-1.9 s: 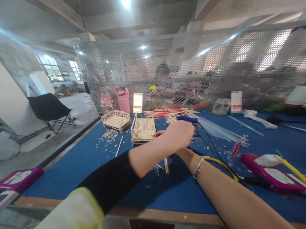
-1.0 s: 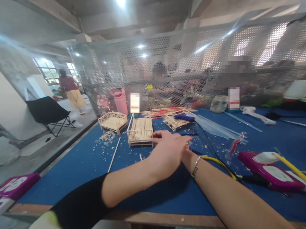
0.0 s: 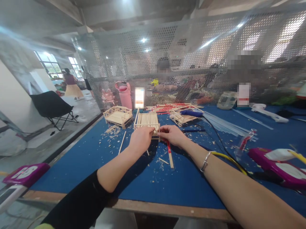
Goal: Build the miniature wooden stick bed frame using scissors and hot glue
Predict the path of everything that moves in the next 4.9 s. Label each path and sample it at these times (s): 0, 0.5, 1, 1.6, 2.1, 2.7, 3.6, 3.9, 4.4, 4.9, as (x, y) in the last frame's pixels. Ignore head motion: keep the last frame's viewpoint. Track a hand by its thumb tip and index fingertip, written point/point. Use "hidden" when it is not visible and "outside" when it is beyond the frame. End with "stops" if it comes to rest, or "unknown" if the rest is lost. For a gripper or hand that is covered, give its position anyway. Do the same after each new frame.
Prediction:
red and yellow handled scissors: (219, 155) (219, 155) (219, 155) (219, 155) (219, 155) (219, 155) (219, 155) (219, 155) (219, 155) (203, 155)
left hand: (151, 131)/(154, 132) (152, 131)/(154, 132) (152, 131)/(154, 132) (153, 130)/(154, 133) (154, 130)/(154, 134) (154, 131)/(154, 133) (154, 132)/(155, 134) (153, 132)/(155, 133) (152, 132)/(154, 134) (159, 135)/(158, 136)
right hand: (156, 135)/(158, 135) (155, 135)/(157, 135) (156, 135)/(156, 135) (156, 135)/(155, 135) (156, 135)/(155, 136) (187, 128)/(187, 130) (158, 141)/(158, 144) (159, 133)/(155, 135) (164, 140)/(162, 143) (210, 165)/(205, 158)

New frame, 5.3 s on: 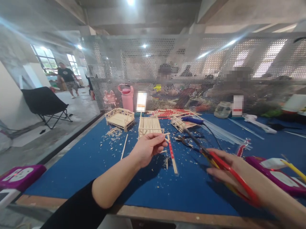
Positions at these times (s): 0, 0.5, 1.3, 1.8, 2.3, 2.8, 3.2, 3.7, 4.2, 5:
red and yellow handled scissors: (210, 156) (184, 133) (203, 126) (244, 109) (248, 114) (239, 118) (208, 128) (198, 151) (193, 156) (202, 174)
short wooden stick piece: (166, 134) (170, 140) (164, 151) (164, 151) (164, 151) (164, 151) (164, 151) (164, 151) (166, 143) (174, 147)
left hand: (166, 136)/(165, 138) (172, 141)/(166, 144) (161, 148)/(158, 150) (194, 202)/(186, 220) (183, 159)/(183, 160) (217, 159)/(221, 159) (159, 166)/(163, 168) (150, 151)/(153, 152) (165, 144)/(167, 148) (168, 140)/(159, 153)
right hand: (202, 169)/(200, 157) (170, 139)/(177, 129) (190, 129)/(192, 124) (218, 114)/(232, 106) (226, 115)/(240, 111) (216, 119)/(227, 114) (194, 127)/(196, 129) (191, 152)/(194, 154) (192, 160)/(190, 152) (178, 145)/(181, 154)

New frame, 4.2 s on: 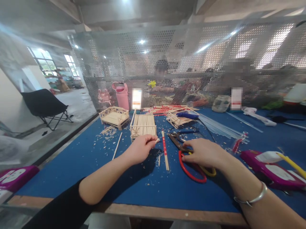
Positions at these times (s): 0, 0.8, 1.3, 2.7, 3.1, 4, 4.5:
red and yellow handled scissors: (185, 153) (188, 171) stops
short wooden stick piece: (157, 141) (164, 145) (177, 174) stops
short wooden stick piece: hidden hidden hidden (162, 162) (162, 163) (160, 148) (159, 148)
left hand: (157, 142)/(159, 146) (158, 138)/(149, 151) (155, 159)/(159, 157) (145, 147)/(146, 150) (141, 154)/(144, 153) (155, 150)/(157, 152) (149, 145)/(150, 151)
right hand: (184, 157)/(184, 149) (168, 143)/(172, 151) (174, 166)/(184, 170) (164, 161)/(168, 167) (164, 162)/(169, 168) (160, 149)/(169, 159) (162, 149)/(170, 158)

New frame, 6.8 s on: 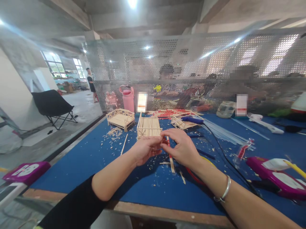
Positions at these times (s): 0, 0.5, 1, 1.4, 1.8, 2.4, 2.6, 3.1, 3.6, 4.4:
red and yellow handled scissors: (195, 174) (195, 174) (189, 157) (199, 156) (183, 154) (184, 154) (185, 154) (186, 150) (183, 150) (175, 139)
short wooden stick piece: (163, 140) (164, 138) (162, 135) (164, 137) (164, 139) (170, 142) (170, 143) (168, 140) (167, 143) (167, 148)
left hand: (164, 138)/(166, 140) (163, 136)/(164, 141) (163, 138)/(165, 142) (164, 140)/(166, 144) (166, 141)/(169, 144) (170, 145)/(177, 149) (171, 146)/(178, 150) (168, 142)/(172, 147) (168, 143)/(174, 145) (168, 149)/(167, 159)
right hand: (163, 142)/(159, 137) (163, 140)/(160, 135) (184, 157)/(188, 153) (199, 167)/(192, 154) (186, 162)/(173, 145) (180, 158)/(179, 154) (188, 159)/(184, 156) (186, 158)/(187, 160) (184, 155)/(178, 151) (165, 149)/(171, 148)

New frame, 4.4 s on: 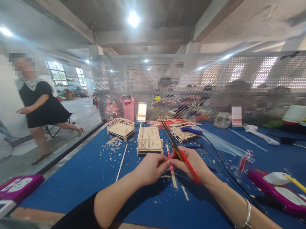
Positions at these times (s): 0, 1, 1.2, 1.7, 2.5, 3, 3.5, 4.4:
red and yellow handled scissors: (178, 151) (188, 149) (190, 147) (186, 148) (185, 151) (197, 141) (184, 161) (183, 162)
short wooden stick piece: (169, 160) (170, 151) (170, 153) (171, 157) (170, 162) (154, 141) (166, 154) (166, 156)
left hand: (171, 161)/(169, 172) (174, 151)/(171, 153) (178, 157)/(171, 163) (174, 162)/(168, 166) (176, 164)/(171, 175) (160, 142)/(157, 147) (171, 156)/(170, 160) (174, 159)/(174, 161)
right hand: (168, 162)/(173, 160) (170, 154)/(175, 152) (170, 154)/(177, 152) (172, 156)/(177, 153) (170, 159)/(175, 156) (186, 144)/(189, 150) (178, 172)/(177, 160) (176, 174)/(178, 163)

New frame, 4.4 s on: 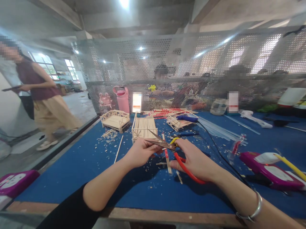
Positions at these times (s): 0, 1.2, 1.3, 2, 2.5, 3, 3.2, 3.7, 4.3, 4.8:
red and yellow handled scissors: (175, 149) (174, 151) (173, 151) (175, 149) (169, 141) (175, 138) (174, 140) (179, 138) (182, 137) (182, 135)
short wooden stick piece: (159, 145) (159, 146) (159, 147) (162, 148) (163, 149) (164, 152) (163, 156) (164, 151) (166, 149) (165, 146)
left hand: (167, 147)/(167, 149) (160, 147)/(164, 151) (162, 148)/(167, 149) (162, 147)/(161, 155) (157, 144)/(154, 150) (157, 146)/(159, 152) (165, 152)/(163, 159) (170, 153)/(165, 160) (173, 150)/(168, 160) (169, 146)/(167, 155)
right hand: (169, 162)/(171, 151) (168, 159)/(173, 154) (167, 160)/(172, 153) (172, 157)/(174, 155) (170, 150)/(167, 145) (167, 150)/(169, 146) (167, 154)/(168, 148) (166, 151)/(170, 145) (168, 149)/(172, 146) (167, 146)/(175, 143)

